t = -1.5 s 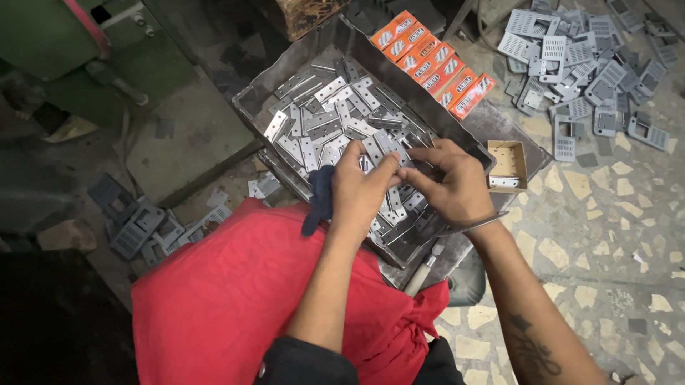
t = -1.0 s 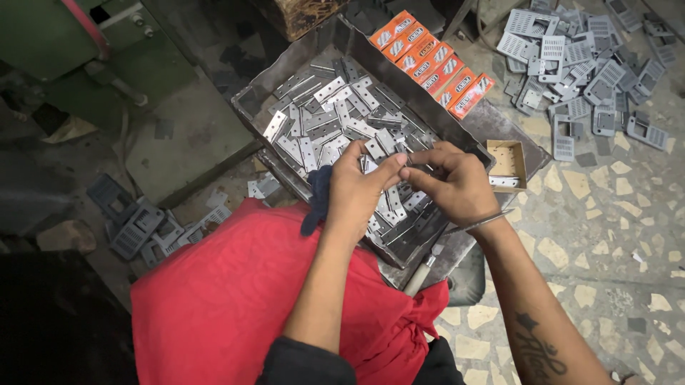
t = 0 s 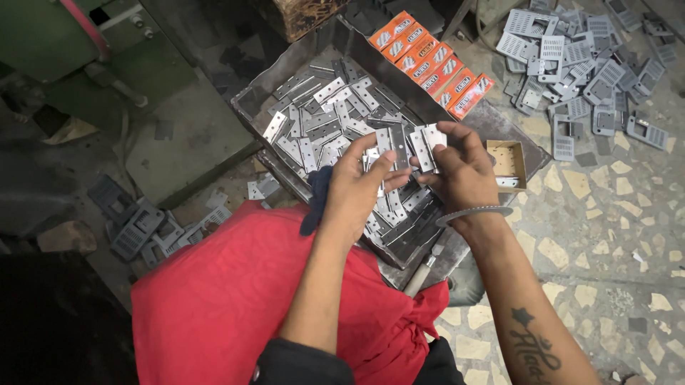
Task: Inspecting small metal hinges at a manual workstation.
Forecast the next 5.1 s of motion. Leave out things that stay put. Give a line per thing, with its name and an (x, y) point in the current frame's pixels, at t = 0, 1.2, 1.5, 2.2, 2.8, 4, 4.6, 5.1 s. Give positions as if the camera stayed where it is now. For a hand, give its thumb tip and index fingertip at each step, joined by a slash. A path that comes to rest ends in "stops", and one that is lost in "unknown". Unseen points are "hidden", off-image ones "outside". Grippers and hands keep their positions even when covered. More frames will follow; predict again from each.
small stack of steel hinges: (390, 150) (375, 154) (378, 161) (375, 162) (368, 159) (365, 158) (372, 161) (388, 166)
steel hinge: (428, 148) (396, 149) (402, 157) (412, 154) (396, 147) (393, 148) (394, 148) (404, 155)
left hand: (390, 153)/(389, 139) (388, 149)/(385, 142) (391, 153)/(397, 149) (394, 158)/(395, 152) (393, 159)/(393, 149) (384, 153)/(391, 147) (389, 161)/(389, 153) (394, 172)/(391, 164)
right hand: (441, 145)/(439, 129) (418, 135)/(405, 130) (411, 144)/(405, 134) (422, 139)/(415, 123) (410, 141)/(402, 145) (410, 135)/(404, 140) (397, 150)/(398, 130) (404, 161)/(404, 141)

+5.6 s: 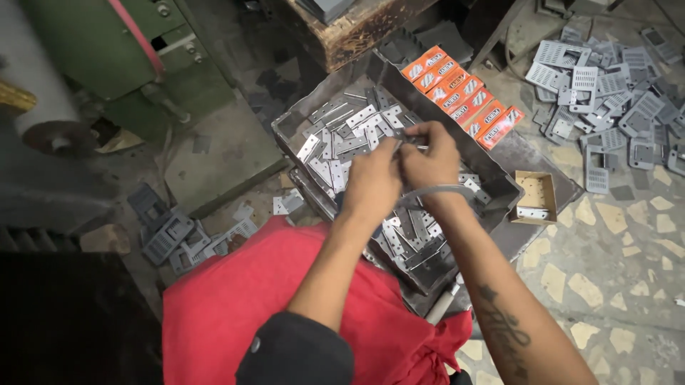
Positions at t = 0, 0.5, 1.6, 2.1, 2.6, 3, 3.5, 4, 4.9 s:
small stack of steel hinges: (388, 168) (362, 147) (371, 144) (379, 155) (377, 152) (373, 151) (366, 148) hidden hidden
steel hinge: (401, 139) (388, 145) (400, 142) (402, 151) (403, 150) (397, 149) (418, 149) (402, 144) (410, 156)
left hand: (396, 159)/(401, 146) (370, 151)/(369, 146) (374, 147)/(381, 143) (388, 156)/(395, 150) (384, 154)/(388, 150) (387, 160)/(386, 147) (361, 155)/(365, 136) (379, 146)/(386, 146) (364, 144)/(367, 138)
right hand: (408, 145)/(414, 133) (397, 142)/(391, 127) (411, 138)/(401, 132) (401, 142)/(400, 135) (404, 140)/(404, 129) (402, 140)/(403, 127) (423, 144)/(423, 129) (403, 149)/(391, 138) (406, 149)/(401, 153)

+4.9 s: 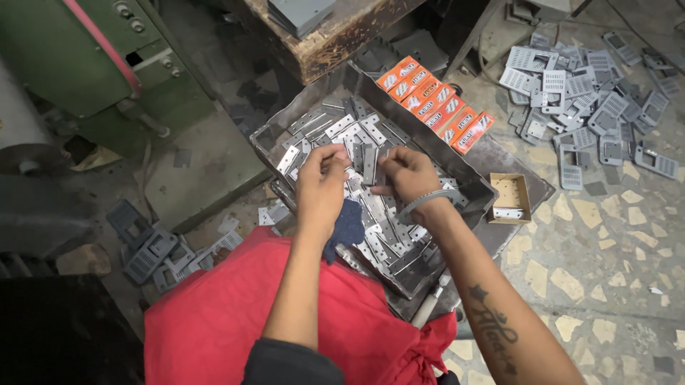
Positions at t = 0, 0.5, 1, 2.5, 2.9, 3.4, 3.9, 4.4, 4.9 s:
pair of steel hinges: (507, 214) (507, 214) hidden (550, 248) (410, 181) (387, 183) (380, 182) (379, 184) (384, 187)
left hand: (340, 154)/(343, 149) (343, 156)/(345, 150) (339, 156)/(344, 150) (359, 163)/(359, 155) (362, 163)/(370, 165) (373, 173)/(372, 167) (370, 172)/(359, 173) (372, 175)/(359, 164) (372, 174)/(359, 162)
right hand: (382, 158)/(377, 162) (511, 182)/(508, 167) (507, 232)/(503, 206) (541, 228)/(527, 231) (409, 179)/(402, 165) (385, 174)/(378, 169) (374, 185)/(368, 173) (377, 183)/(369, 178) (387, 181)/(380, 174)

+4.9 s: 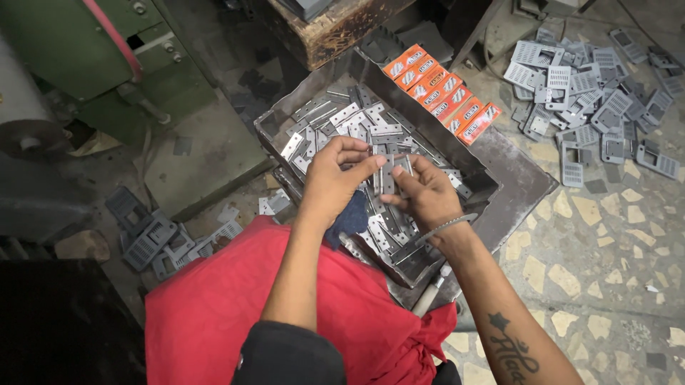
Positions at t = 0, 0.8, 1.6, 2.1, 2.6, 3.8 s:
left hand: (380, 161)/(367, 149) (381, 160)/(376, 146) (374, 160)/(366, 146) (372, 157)/(363, 146) stops
right hand: (395, 169)/(388, 162) (389, 177)/(385, 166) (399, 161)/(396, 150) (408, 163)/(407, 155) (395, 168)/(391, 158) (390, 169)/(391, 160)

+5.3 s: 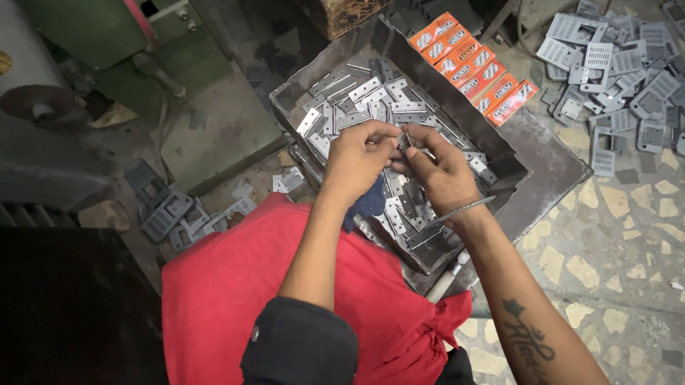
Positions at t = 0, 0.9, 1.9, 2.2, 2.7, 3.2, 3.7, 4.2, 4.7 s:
orange printed box lid: (513, 104) (516, 100) (516, 129) (563, 114) (515, 274) hidden hidden hidden hidden
right hand: (411, 150)/(400, 131) (513, 92)/(529, 68) (518, 151)/(518, 108) (541, 145)/(562, 93) (582, 223)/(575, 201) (516, 147)/(524, 117) (516, 150)/(519, 116) (514, 147)/(514, 122) (523, 127)/(536, 122)

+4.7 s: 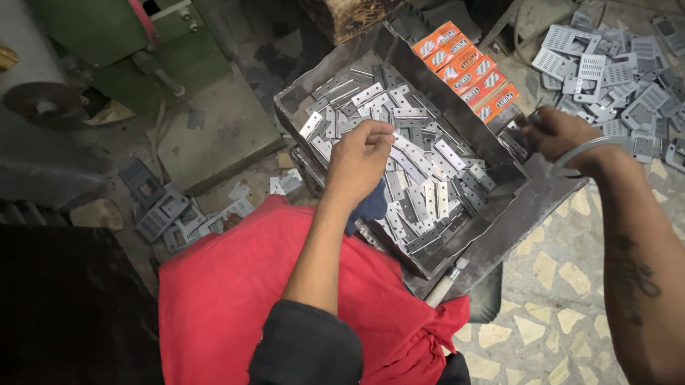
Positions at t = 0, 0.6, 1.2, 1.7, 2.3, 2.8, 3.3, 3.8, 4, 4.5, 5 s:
handful of steel hinges: (524, 126) (379, 129) (359, 130) (364, 134) (364, 128) stops
steel hinge: hidden hidden hidden (399, 119) (391, 124) (393, 126) (395, 128) (396, 129) (395, 130) (417, 132) (392, 139)
left hand: (388, 140)/(390, 132) (377, 113)/(388, 123) (361, 118)/(356, 112) (364, 114)/(357, 113) (385, 127)/(371, 111) (389, 132)/(377, 114) (392, 135)/(383, 118) (391, 136)/(382, 117) (390, 137)/(381, 116) (384, 131)/(373, 115) (385, 130)/(382, 120)
right hand: (523, 133)/(535, 129) (374, 130)/(376, 125) (370, 144)/(380, 114) (411, 123)/(415, 114) (396, 139)/(402, 132) (399, 145)/(405, 135) (400, 145)/(407, 137) (398, 148)/(407, 140) (397, 148)/(406, 141) (422, 132)/(431, 109) (416, 122)/(408, 128)

